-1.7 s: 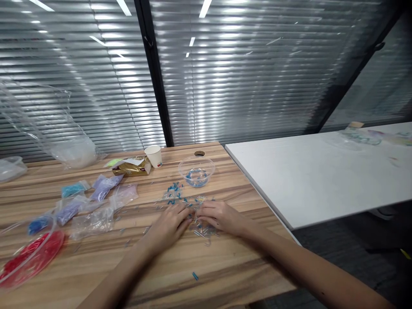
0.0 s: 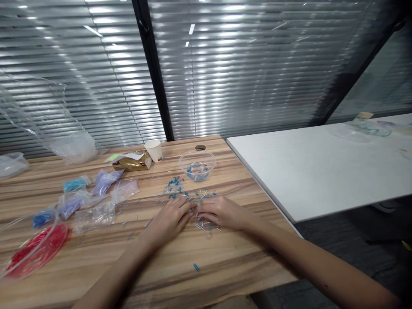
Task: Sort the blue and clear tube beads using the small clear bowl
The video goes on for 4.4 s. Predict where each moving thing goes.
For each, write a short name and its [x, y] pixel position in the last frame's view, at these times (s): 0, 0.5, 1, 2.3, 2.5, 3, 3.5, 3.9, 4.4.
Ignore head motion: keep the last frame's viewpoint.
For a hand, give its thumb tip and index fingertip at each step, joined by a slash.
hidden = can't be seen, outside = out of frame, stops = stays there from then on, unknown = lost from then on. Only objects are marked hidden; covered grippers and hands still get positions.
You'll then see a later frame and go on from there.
right hand: [200, 217]/[199, 220] [200, 217]/[199, 220] [200, 217]/[200, 221] [204, 214]/[204, 217] [204, 215]/[203, 218] [204, 210]/[200, 213] [205, 205]/[201, 209] [206, 204]/[200, 208] [204, 210]/[199, 213]

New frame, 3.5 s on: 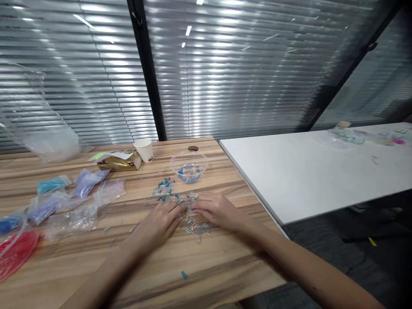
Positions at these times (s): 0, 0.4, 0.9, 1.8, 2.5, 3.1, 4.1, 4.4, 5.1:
right hand: [195, 209]/[191, 213] [196, 208]/[190, 211] [194, 214]/[189, 217] [194, 214]/[189, 218] [193, 219]/[190, 224] [193, 220]/[192, 225] [193, 220]/[192, 224] [193, 220]/[193, 224] [193, 217]/[191, 221]

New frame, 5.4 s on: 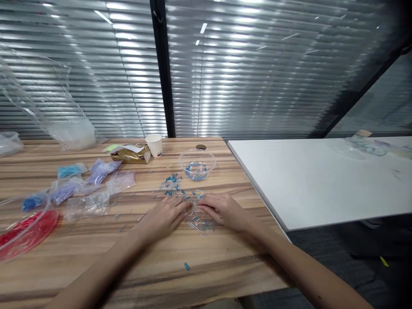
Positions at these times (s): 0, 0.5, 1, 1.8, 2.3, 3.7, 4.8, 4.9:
right hand: [200, 207]/[195, 210] [201, 206]/[196, 208] [200, 208]/[195, 209] [200, 215]/[199, 220] [200, 216]/[198, 221] [201, 217]/[201, 222] [201, 214]/[201, 219] [201, 213]/[201, 217]

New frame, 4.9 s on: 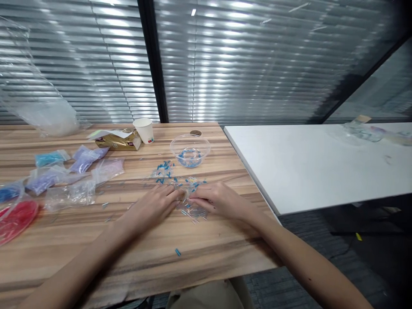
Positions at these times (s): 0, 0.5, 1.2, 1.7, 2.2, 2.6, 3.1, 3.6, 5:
blue tube bead: [178, 252] [178, 252] [178, 252] [178, 252] [178, 252] [203, 223] stops
left hand: [180, 201]/[184, 196] [179, 201]/[184, 196] [178, 201]/[184, 196] [179, 203]/[182, 203] [181, 208]/[182, 206] [180, 209]/[181, 211] [183, 211]/[183, 212] [178, 207]/[182, 206] [176, 206]/[187, 206]
right hand: [192, 201]/[192, 205] [193, 196]/[192, 199] [193, 193]/[190, 194] [193, 195]/[189, 195] [193, 194]/[190, 195] [194, 192]/[191, 193] [192, 196]/[189, 196] [204, 179]/[203, 178] [214, 173]/[212, 172]

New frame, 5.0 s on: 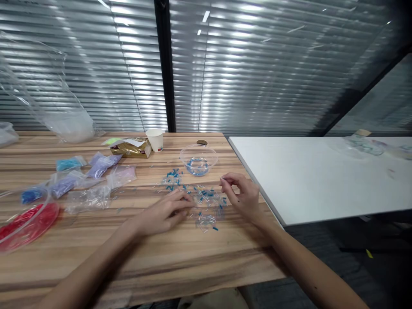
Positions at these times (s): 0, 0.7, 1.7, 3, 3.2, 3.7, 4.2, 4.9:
left hand: [188, 212]/[198, 212] [183, 208]/[192, 207] [173, 194]/[180, 196] [197, 210]/[196, 196] [192, 206]/[193, 196] [196, 204]/[198, 200] [195, 206]/[195, 201] [189, 207]/[200, 201]
right hand: [224, 182]/[222, 181] [216, 186]/[214, 186] [210, 193]/[206, 191] [201, 206]/[195, 203] [206, 202]/[200, 199] [201, 202]/[197, 204] [194, 201]/[194, 206] [194, 203]/[195, 202]

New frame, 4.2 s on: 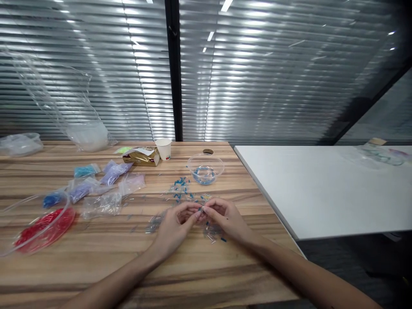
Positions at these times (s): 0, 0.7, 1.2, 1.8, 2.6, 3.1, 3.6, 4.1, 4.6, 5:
left hand: [204, 215]/[204, 210] [198, 215]/[208, 209] [201, 186]/[209, 182] [205, 172]/[207, 172] [195, 210]/[198, 209] [195, 208]/[200, 210] [189, 210]/[194, 215] [189, 200]/[183, 203] [184, 198]/[176, 201] [173, 201]/[175, 204]
right hand: [203, 209]/[203, 215] [203, 211]/[203, 210] [214, 195]/[208, 195] [221, 186]/[215, 186] [216, 195]/[214, 196] [217, 195]/[213, 196] [223, 191]/[219, 193] [219, 195]/[214, 198] [219, 196]/[214, 198] [215, 198]/[210, 200]

